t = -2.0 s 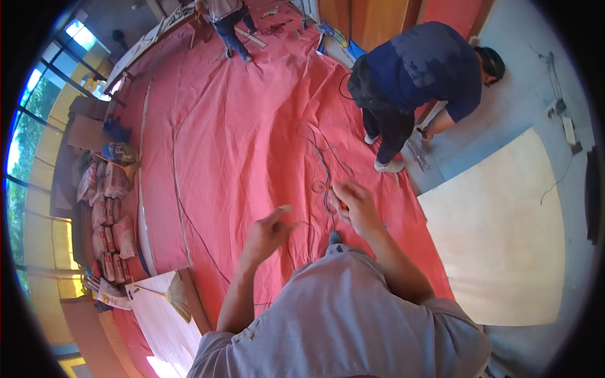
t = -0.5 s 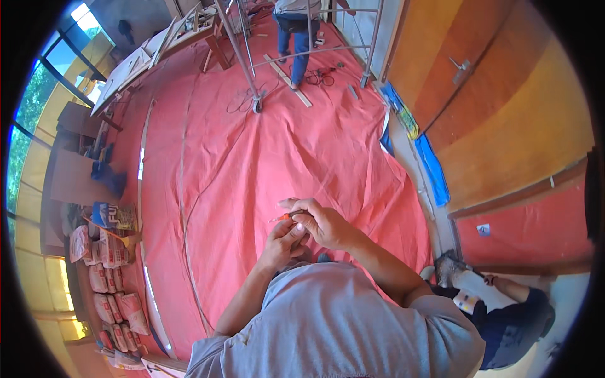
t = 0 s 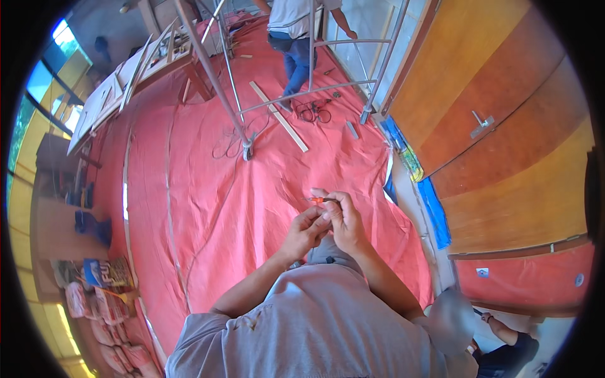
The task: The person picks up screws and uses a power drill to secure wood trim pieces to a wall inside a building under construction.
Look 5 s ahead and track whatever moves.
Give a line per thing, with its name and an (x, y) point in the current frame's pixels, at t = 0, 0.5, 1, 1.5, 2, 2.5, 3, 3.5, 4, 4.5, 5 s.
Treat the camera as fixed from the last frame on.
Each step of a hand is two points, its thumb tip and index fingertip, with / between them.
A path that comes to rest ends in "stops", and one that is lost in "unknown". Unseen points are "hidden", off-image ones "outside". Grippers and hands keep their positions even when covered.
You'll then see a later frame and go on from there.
countersink bit with orange collar: (319, 200) (270, 99) (247, 54) (233, 33) (233, 31) (272, 37) (281, 34) (279, 19) (286, 9) (287, 10) hidden
left hand: (326, 215)/(331, 218) (280, 107)/(282, 106) (254, 59)/(256, 59) (240, 37)/(243, 36) (224, 54)/(227, 56) (220, 63)/(208, 68) (221, 60)/(219, 64) (221, 60)/(219, 66) (229, 62)/(225, 64) (276, 15)/(275, 19) (297, 13)/(293, 14)
right hand: (330, 204)/(327, 199) (280, 98)/(278, 98) (254, 51)/(255, 53) (239, 30)/(236, 31) (240, 28)/(236, 33) (272, 35)/(271, 38) (283, 33)/(282, 35) (280, 19)/(279, 20) (288, 9)/(286, 11) (286, 10)/(285, 11) (292, 13)/(293, 16)

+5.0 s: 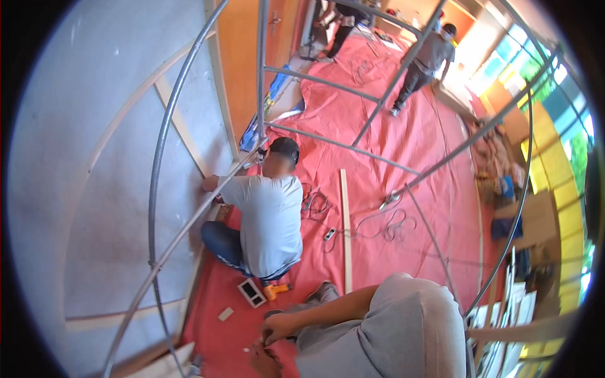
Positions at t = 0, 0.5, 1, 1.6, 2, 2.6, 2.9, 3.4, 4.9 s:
orange cordless drill: (274, 291) (274, 291) (274, 291) (274, 291) (274, 291) (274, 291) (274, 291) (271, 292) (255, 311)
thin twist drill bit: hidden hidden hidden hidden hidden hidden (263, 273) (263, 273) (235, 307)
small clear plastic bit case: hidden hidden hidden hidden hidden hidden hidden (239, 317) (229, 306)
left hand: (254, 344)/(266, 345) outside outside outside outside (233, 362)/(235, 367) (236, 328)/(234, 332) (242, 320)/(239, 320) (222, 254)/(232, 252)
right hand: (269, 344)/(267, 339) (279, 353)/(281, 348) outside outside outside (281, 337)/(282, 335) (284, 299)/(278, 291) (283, 292)/(275, 282) (255, 316)/(254, 315)

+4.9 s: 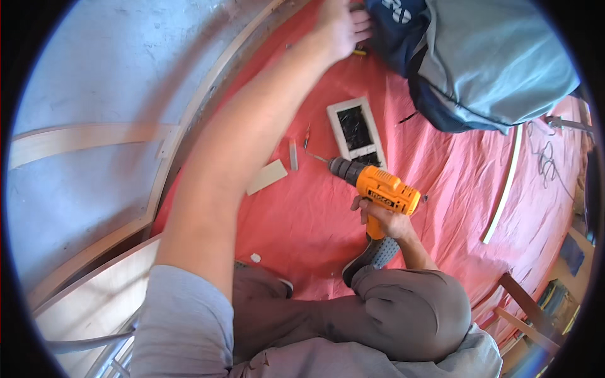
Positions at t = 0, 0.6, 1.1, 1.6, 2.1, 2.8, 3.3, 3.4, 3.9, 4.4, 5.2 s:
orange cordless drill: (380, 188) (321, 164) (283, 214) (269, 211) (268, 219) (274, 179) (258, 207) (257, 207) (258, 225) (252, 227) (264, 223)
thin twist drill bit: (318, 158) (255, 120) (251, 142) (249, 122) (252, 137) (213, 149) (227, 133) (229, 129) (232, 127) (224, 143) (224, 139)
left hand: outside/(358, 10) (259, 107)/(297, 121) (273, 137)/(280, 152) (275, 129)/(283, 138) (284, 138)/(290, 148) (244, 123)/(257, 126) (246, 124)/(264, 135) (246, 122)/(267, 133) (239, 126)/(265, 141) (249, 148)/(260, 148) (253, 148)/(262, 143)
right hand: (364, 202)/(361, 199) (312, 172)/(306, 163) (296, 199)/(299, 187) (291, 196)/(298, 184) (302, 197)/(306, 190) (281, 189)/(281, 182) (288, 186)/(282, 168) (288, 184)/(283, 167) (272, 207)/(275, 187) (276, 201)/(277, 188) (279, 204)/(281, 195)

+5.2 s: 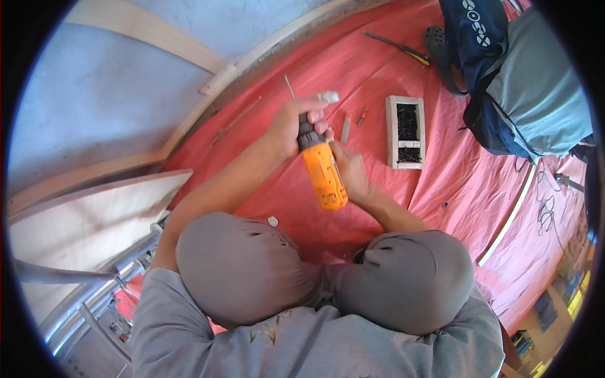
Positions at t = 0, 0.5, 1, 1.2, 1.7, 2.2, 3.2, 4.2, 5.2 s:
orange cordless drill: (322, 172) (310, 179) (315, 182) (325, 187) (385, 209) (404, 192) (311, 155) (292, 160) (290, 165)
countersink bit with orange collar: (363, 115) (363, 115) (363, 115) (363, 115) (363, 115) (368, 108) (280, 70) (259, 83) (240, 105)
thin twist drill bit: (290, 88) (283, 110) (289, 113) (301, 110) hidden hidden hidden hidden hidden
left hand: (323, 104)/(329, 103) (313, 122)/(315, 126) (300, 111)/(315, 127) (314, 111)/(323, 131) (369, 136)/(347, 138) (365, 103)/(357, 110) (281, 70)/(298, 77) (250, 67)/(284, 74) (261, 102)/(274, 94)
right hand: (321, 168)/(325, 159) (323, 168)/(328, 163) (327, 173)/(330, 165) (339, 184)/(340, 167) (379, 216)/(382, 201) (384, 197)/(388, 185) (326, 147)/(327, 110) (309, 147)/(301, 115) (298, 157)/(284, 120)

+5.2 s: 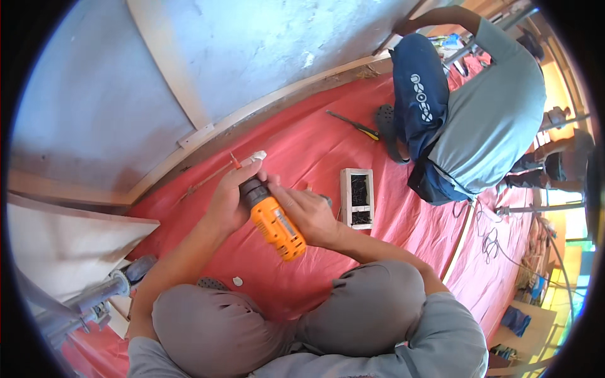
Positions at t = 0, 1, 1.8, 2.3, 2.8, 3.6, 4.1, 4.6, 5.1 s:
orange cordless drill: (275, 223) (239, 159) (205, 162) (204, 163) (205, 165) (192, 156) (179, 145) (176, 140) (176, 131)
countersink bit with orange collar: (236, 163) (211, 133) (206, 128) (204, 125) (204, 125) (201, 122) (203, 123) stops
left hand: (255, 164)/(264, 159) (209, 143)/(221, 143) (200, 132)/(192, 136) (198, 134)/(191, 139) (200, 136)/(191, 142) (195, 136)/(192, 134) (191, 153)/(189, 152) (187, 154)/(186, 153) (186, 156)/(186, 155)
right hand: (280, 216)/(275, 182) (227, 173)/(230, 163) (202, 171)/(216, 148) (201, 171)/(216, 146) (203, 167)/(214, 148) (186, 162)/(206, 145) (174, 159)/(208, 138) (177, 160)/(203, 144) (178, 149)/(199, 141)

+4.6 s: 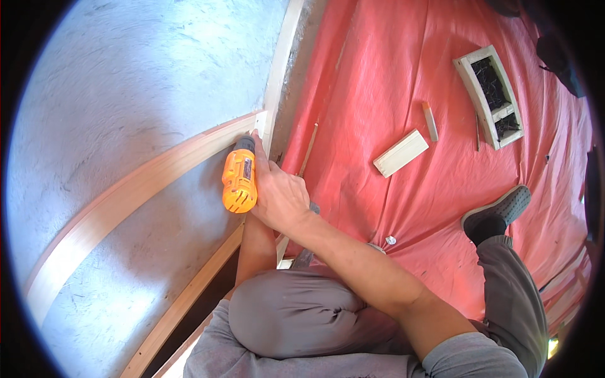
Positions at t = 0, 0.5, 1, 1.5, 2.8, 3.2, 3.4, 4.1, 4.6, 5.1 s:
right hand: (258, 194)/(269, 151) (249, 184)/(263, 152) (257, 186)/(264, 156) (258, 188)/(269, 149) (258, 185)/(265, 158) (257, 186)/(264, 158) (257, 186)/(265, 156) (256, 181)/(265, 156) (258, 176)/(262, 157) (257, 176)/(263, 154)

